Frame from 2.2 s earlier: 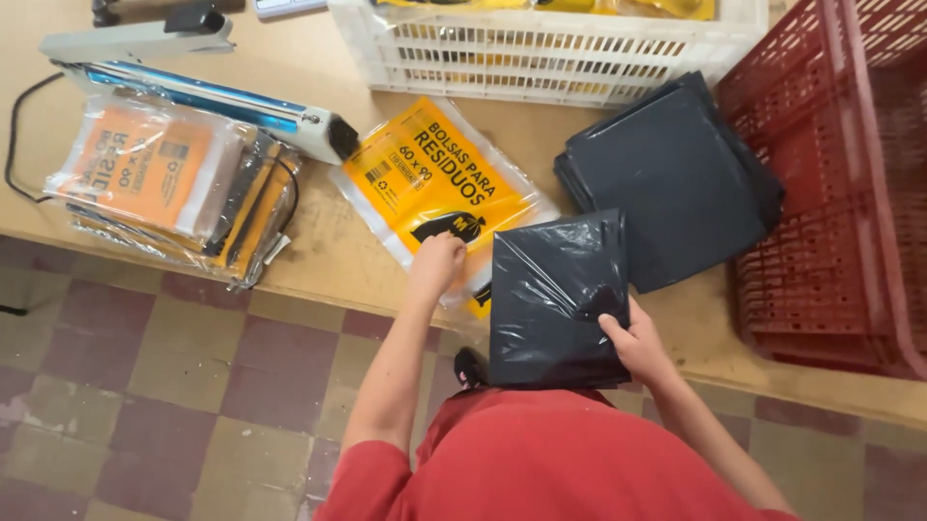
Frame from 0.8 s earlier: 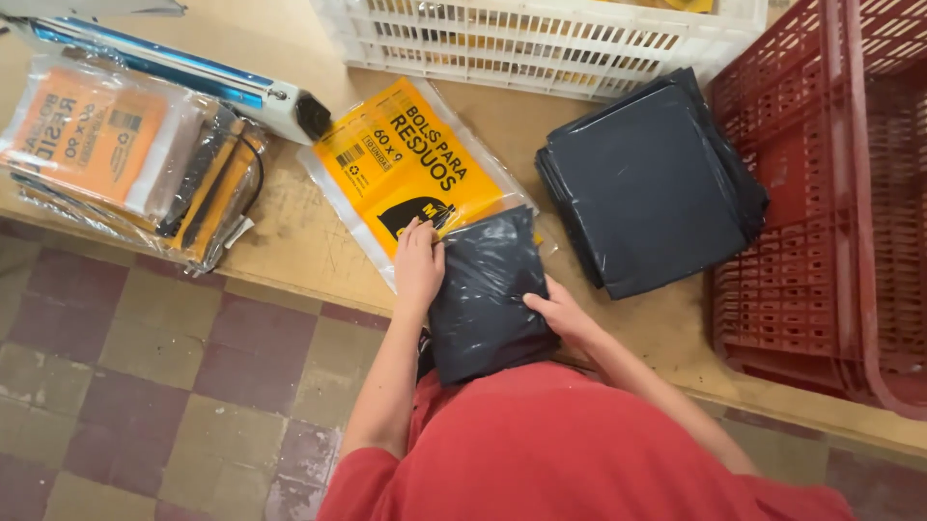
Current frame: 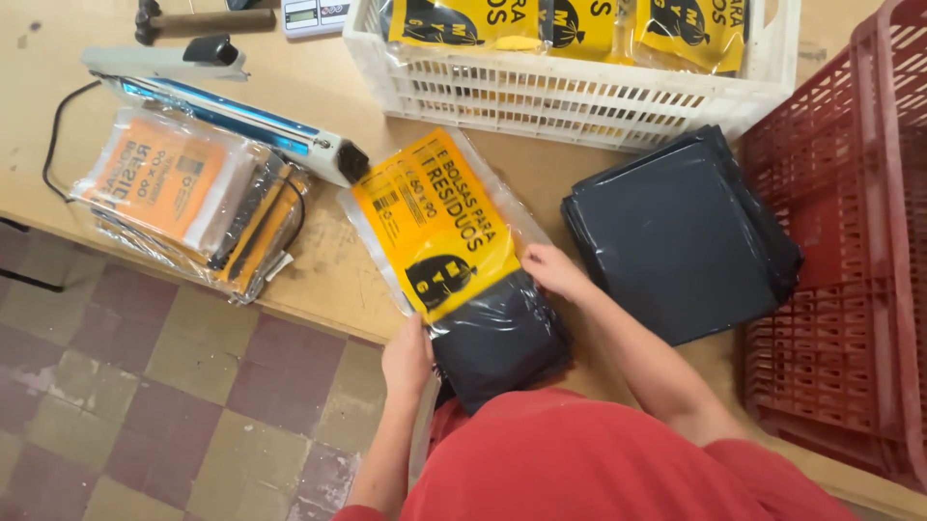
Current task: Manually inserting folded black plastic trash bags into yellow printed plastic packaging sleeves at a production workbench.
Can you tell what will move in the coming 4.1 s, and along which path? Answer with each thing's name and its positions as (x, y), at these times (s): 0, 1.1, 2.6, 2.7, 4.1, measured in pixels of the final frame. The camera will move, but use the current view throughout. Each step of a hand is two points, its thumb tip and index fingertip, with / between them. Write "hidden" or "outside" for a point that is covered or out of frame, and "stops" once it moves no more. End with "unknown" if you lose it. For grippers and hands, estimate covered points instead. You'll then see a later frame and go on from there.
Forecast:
folded black trash bags: (495, 336) (493, 217) hidden hidden hidden
yellow printed packaging sleeve: (439, 224) (476, 194) outside stops
folded black trash bags: (681, 236) (681, 236) (583, 304) (575, 314) (546, 354)
left hand: (425, 336)/(420, 316) (421, 168)/(441, 154) (555, 279)/(564, 270) (548, 281)/(556, 267) (467, 288)/(461, 285)
right hand: (523, 264)/(524, 270) (596, 305)/(606, 290) (602, 328)/(638, 276) (615, 314)/(624, 297) (589, 357)/(589, 346)

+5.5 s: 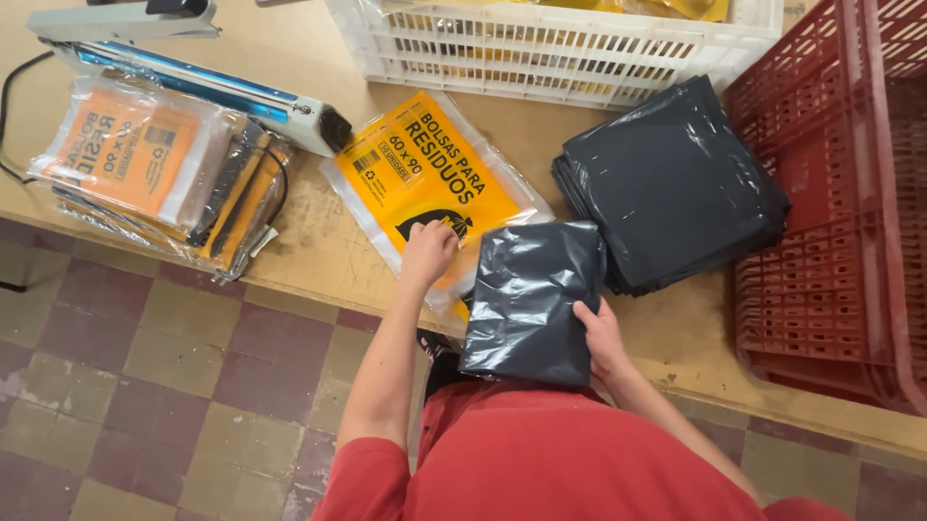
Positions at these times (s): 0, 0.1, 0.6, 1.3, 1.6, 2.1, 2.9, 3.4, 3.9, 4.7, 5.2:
folded black trash bags: (533, 304) (521, 306) (494, 296) (507, 325) (496, 301) outside hidden hidden hidden hidden hidden
yellow printed packaging sleeve: (427, 188) (428, 186) (423, 183) (485, 281) (497, 251) outside outside stops
folded black trash bags: (674, 181) (674, 181) (674, 181) (674, 181) (674, 181) (674, 181) (674, 181) (537, 264) (495, 269) (503, 264) (514, 270)
left hand: (455, 240)/(453, 247) (457, 239)/(454, 244) (440, 257)/(440, 248) (471, 377)/(464, 362) (489, 328)/(459, 264) outside (530, 295)/(533, 288) (485, 238)/(483, 228) (440, 269)/(426, 265) (455, 244)/(434, 244) (475, 247)/(460, 250)
right hand: (574, 301)/(575, 295) (561, 301)/(563, 292) (520, 230)/(530, 226) (562, 316)/(569, 324) (531, 275)/(539, 293) (579, 262)/(596, 225) (625, 238)/(627, 214) (534, 330)/(533, 318) (537, 299)/(546, 274) (493, 333)/(492, 284) (537, 299)/(534, 287)

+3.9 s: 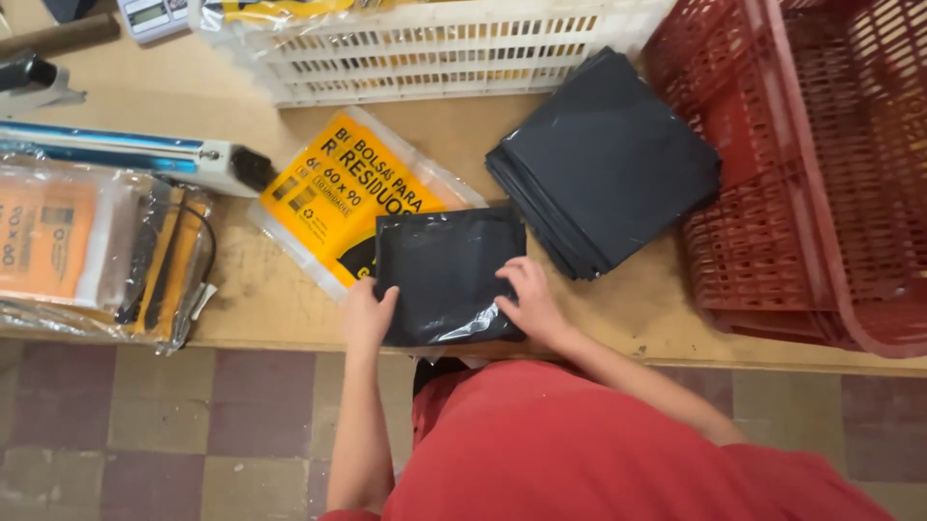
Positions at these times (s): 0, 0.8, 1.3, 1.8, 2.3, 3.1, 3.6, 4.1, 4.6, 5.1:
folded black trash bags: (449, 275) (455, 269) (467, 273) (495, 280) (538, 288) (499, 274) (516, 293) (496, 291) (508, 289) (464, 306)
yellow printed packaging sleeve: (345, 195) (345, 195) (345, 195) (345, 195) (362, 213) (357, 205) stops
left hand: (394, 286)/(379, 285) (402, 258)/(381, 263) (419, 261)/(405, 266) (438, 320)/(437, 312) (410, 264)/(409, 267) (404, 266)/(403, 266) (428, 249)/(412, 256) (415, 245)/(411, 249) (417, 240)/(412, 244) (411, 248)/(410, 247)
right hand: (496, 297)/(499, 271) (459, 341)/(447, 292) (494, 299)/(490, 286) (516, 275)/(518, 263) (561, 287)/(555, 280) (525, 255)/(527, 251) (541, 280)/(544, 275) (514, 282)/(515, 279) (528, 276)/(532, 273) (465, 257)/(467, 239)

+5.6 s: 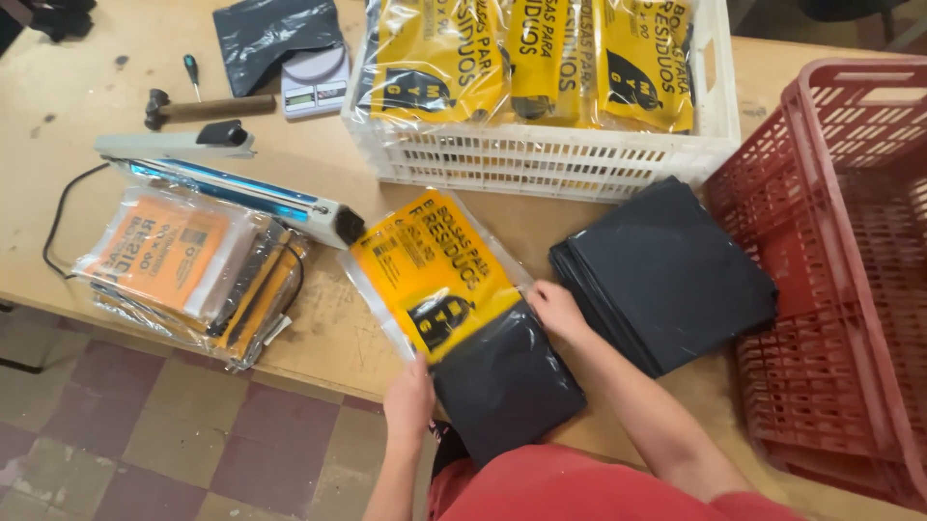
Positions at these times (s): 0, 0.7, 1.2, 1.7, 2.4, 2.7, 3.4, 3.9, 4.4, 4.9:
folded black trash bags: (504, 379) (513, 297) (528, 148) hidden hidden hidden hidden hidden hidden hidden
yellow printed packaging sleeve: (435, 275) (526, 344) (489, 115) (555, 92) stops
folded black trash bags: (666, 272) (666, 272) (666, 272) (666, 272) (550, 352) (574, 353) (523, 354) (539, 340) (554, 369) (544, 368)
yellow printed packaging sleeve: hidden (444, 288) (444, 288) (444, 288) (444, 288) (437, 287) (434, 271) (430, 269) (437, 270) (438, 273)
left hand: (426, 374)/(420, 359) (491, 385)/(469, 357) (493, 38)/(503, 55) (577, 266)/(569, 254) (512, 325)/(517, 311) (466, 349)/(462, 336) (459, 317)/(460, 316) (454, 334)/(455, 332) (467, 332)/(458, 334) (474, 320)/(469, 325)
right hand: (532, 297)/(535, 309) (562, 372)/(561, 396) (615, 336)/(625, 306) (632, 316)/(633, 315) (592, 350)/(595, 343) (618, 363)/(610, 343) (562, 357)/(562, 350) (577, 344)/(579, 338) (597, 374)/(596, 366) (582, 374)/(582, 366)

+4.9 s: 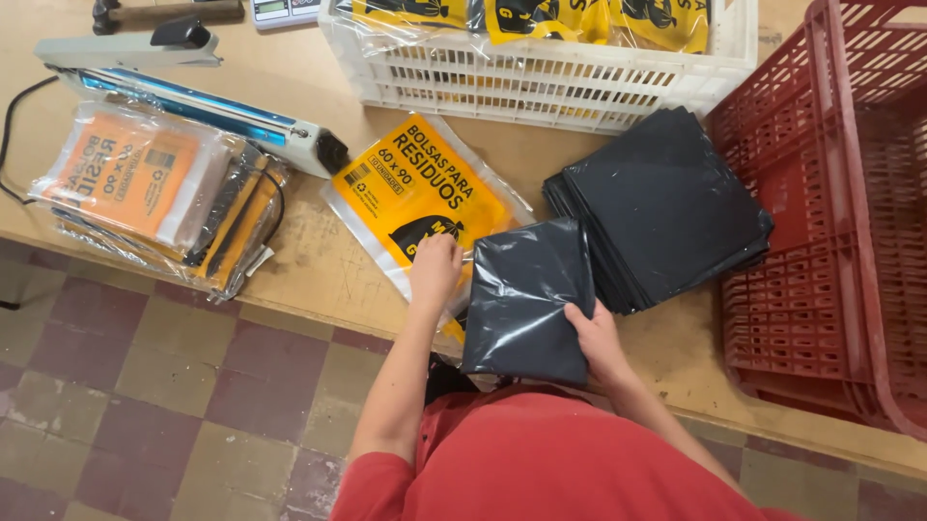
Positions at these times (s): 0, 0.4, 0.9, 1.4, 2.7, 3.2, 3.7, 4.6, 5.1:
folded black trash bags: (529, 301) (511, 311) (524, 315) (519, 305) (500, 355) (490, 244) outside hidden hidden
yellow printed packaging sleeve: (423, 203) (423, 203) (422, 202) (422, 200) (485, 284) (489, 228) outside hidden hidden
folded black trash bags: (659, 207) (659, 207) (659, 207) (659, 207) (659, 207) (659, 207) (659, 207) (570, 268) (569, 269)
left hand: (460, 252)/(455, 257) (451, 269)/(446, 257) (444, 265)/(435, 259) (441, 248)/(438, 251) (446, 374)/(450, 370) (446, 230)/(443, 215) outside (528, 222)/(526, 217) (467, 241)/(466, 236)
right hand: (567, 304)/(566, 297) (545, 308)/(544, 299) (557, 315)/(557, 302) (557, 306)/(556, 296) (556, 349)/(565, 354) (593, 265)/(575, 279) (599, 286)/(610, 254) (568, 324)/(555, 311) (619, 258)/(619, 254)

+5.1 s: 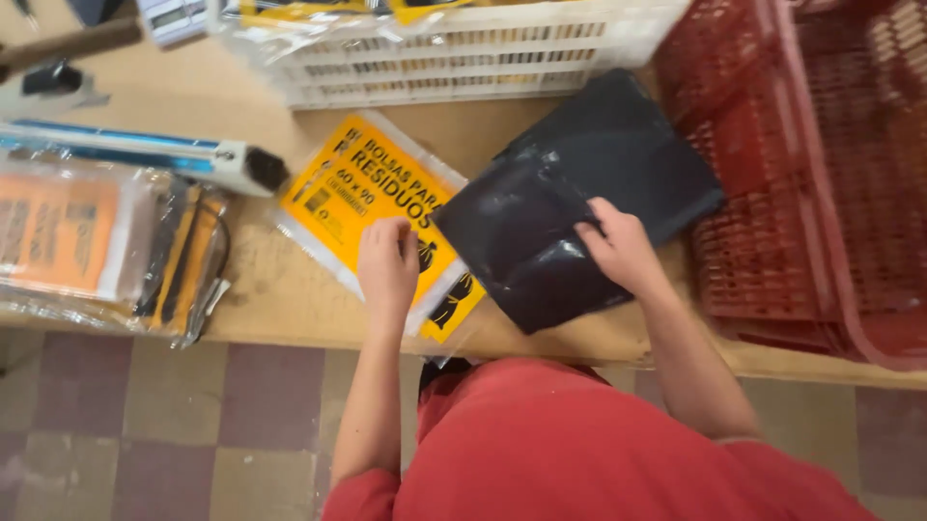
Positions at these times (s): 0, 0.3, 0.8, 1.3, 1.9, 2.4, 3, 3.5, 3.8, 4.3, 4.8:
folded black trash bags: (533, 243) (540, 283) (524, 298) (525, 297) (477, 309) (457, 293) (468, 316) (439, 337) hidden hidden hidden
yellow printed packaging sleeve: (369, 210) (379, 219) (379, 211) (377, 212) (375, 202) (371, 200) (410, 231) (453, 281) (496, 280) outside outside
left hand: (418, 239)/(416, 234) (424, 274)/(412, 266) (422, 260)/(416, 257) (419, 256)/(412, 255) (433, 253)/(418, 237) (383, 292)/(364, 278) (393, 333)/(393, 314) (400, 359)/(381, 336) (420, 315)/(430, 275) outside (514, 242)/(509, 234)
right hand: (578, 227)/(577, 222) (575, 256)/(564, 240) (542, 288)/(540, 282) (538, 290)/(537, 286) (484, 284)/(482, 269) (464, 199)/(468, 201) (482, 238)/(490, 249) (498, 294)/(517, 309) (531, 302)/(533, 324) (568, 242)/(580, 210) (583, 221)/(585, 213)

